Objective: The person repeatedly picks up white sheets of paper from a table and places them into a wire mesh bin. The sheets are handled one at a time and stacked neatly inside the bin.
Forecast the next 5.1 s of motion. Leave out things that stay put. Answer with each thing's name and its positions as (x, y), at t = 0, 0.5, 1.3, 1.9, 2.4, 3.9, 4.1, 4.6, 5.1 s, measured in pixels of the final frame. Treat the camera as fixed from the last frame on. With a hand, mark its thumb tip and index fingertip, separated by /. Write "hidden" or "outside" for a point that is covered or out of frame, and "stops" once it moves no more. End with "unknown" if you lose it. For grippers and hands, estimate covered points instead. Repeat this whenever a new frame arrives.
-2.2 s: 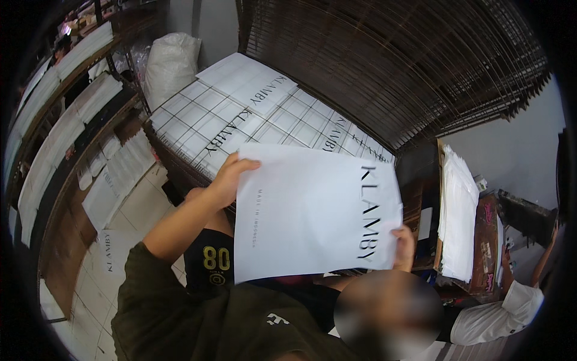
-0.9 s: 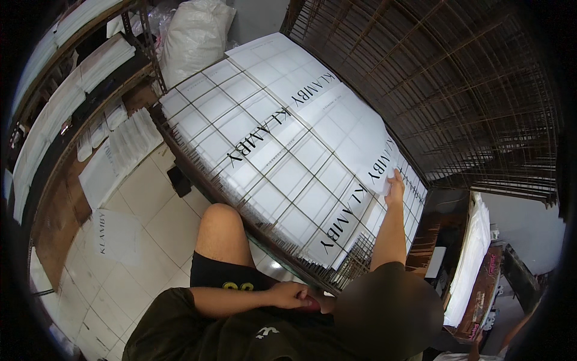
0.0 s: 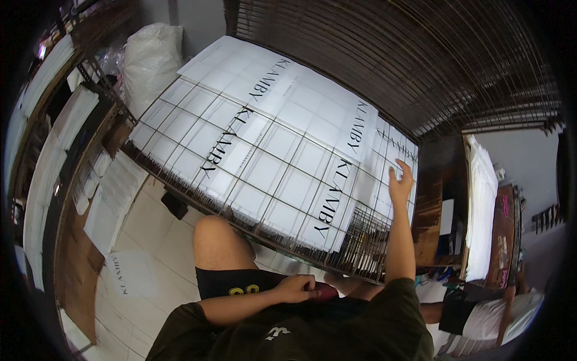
white KLAMBY printed sheet: hidden hidden hidden hidden hidden (485, 293) (446, 259) (381, 271) (244, 144)
left hand: (320, 294)/(309, 289) (307, 287)/(301, 283) (291, 272)/(289, 270) (300, 290)/(296, 286) outside (489, 241)/(487, 239) (481, 208)/(480, 209) (243, 214)/(240, 205) (326, 310)/(322, 304)
right hand: (394, 169)/(399, 161) (456, 266)/(467, 265) (450, 266)/(463, 265) (449, 264)/(463, 265) (474, 279)/(476, 276) (437, 266)/(437, 252) (435, 266)/(428, 249) (474, 248)/(474, 210) outside

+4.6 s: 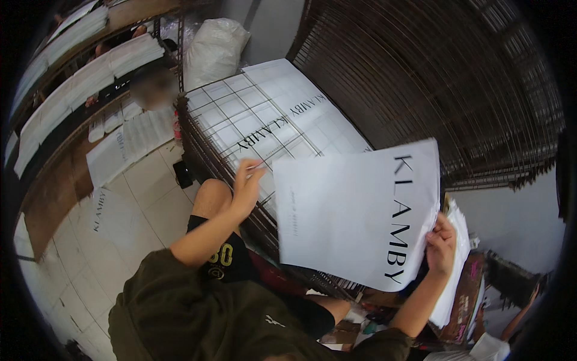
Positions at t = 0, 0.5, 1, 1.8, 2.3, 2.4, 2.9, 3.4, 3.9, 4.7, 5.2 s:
white KLAMBY printed sheet: (356, 217) (312, 115) (238, 78) (233, 116) (235, 119) (234, 119) (234, 116) (233, 109) stops
left hand: (265, 174)/(264, 169) (291, 296)/(289, 289) (285, 291)/(285, 285) (293, 298)/(307, 295) (287, 296)/(299, 291) (289, 297)/(300, 293) (287, 297)/(297, 293) (284, 297)/(290, 293) (273, 293)/(270, 284) (292, 294)/(289, 288) (327, 303)/(326, 297)
right hand: (428, 236)/(429, 210) (357, 56)/(321, 34) (284, 107)/(295, 92) (265, 149)/(278, 137) (268, 151)/(281, 139) (268, 150)/(280, 139) (266, 150)/(279, 139) (274, 152)/(286, 142) (425, 279)/(431, 278) (454, 304)/(443, 297) (440, 293)/(438, 293)

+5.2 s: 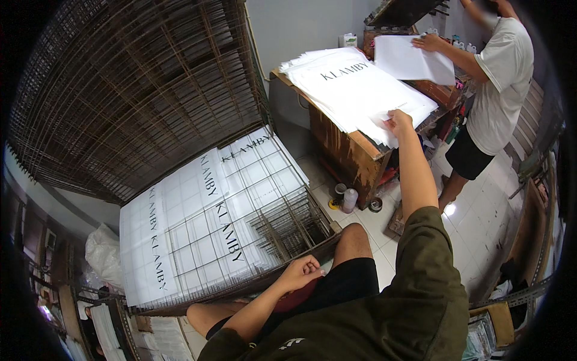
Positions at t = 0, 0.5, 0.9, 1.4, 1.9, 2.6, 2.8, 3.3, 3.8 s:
white KLAMBY printed sheet: (361, 93) (366, 128) (307, 185) (222, 270) (205, 260) (209, 246) stops
left hand: (323, 272)/(318, 268) (343, 144)/(343, 146) (220, 173)/(233, 164) (151, 271)/(161, 254) (156, 246)/(157, 247) (265, 310)/(266, 293) (301, 315)/(302, 302) (306, 306)/(305, 296) (305, 306)/(305, 295)
right hand: (388, 109)/(389, 111) (351, 148)/(354, 141) (333, 184)/(309, 184) (291, 225)/(280, 225) (271, 246)/(264, 239) (259, 231)/(254, 216) (257, 229)/(253, 215) (257, 229)/(255, 216) (259, 231)/(257, 218)

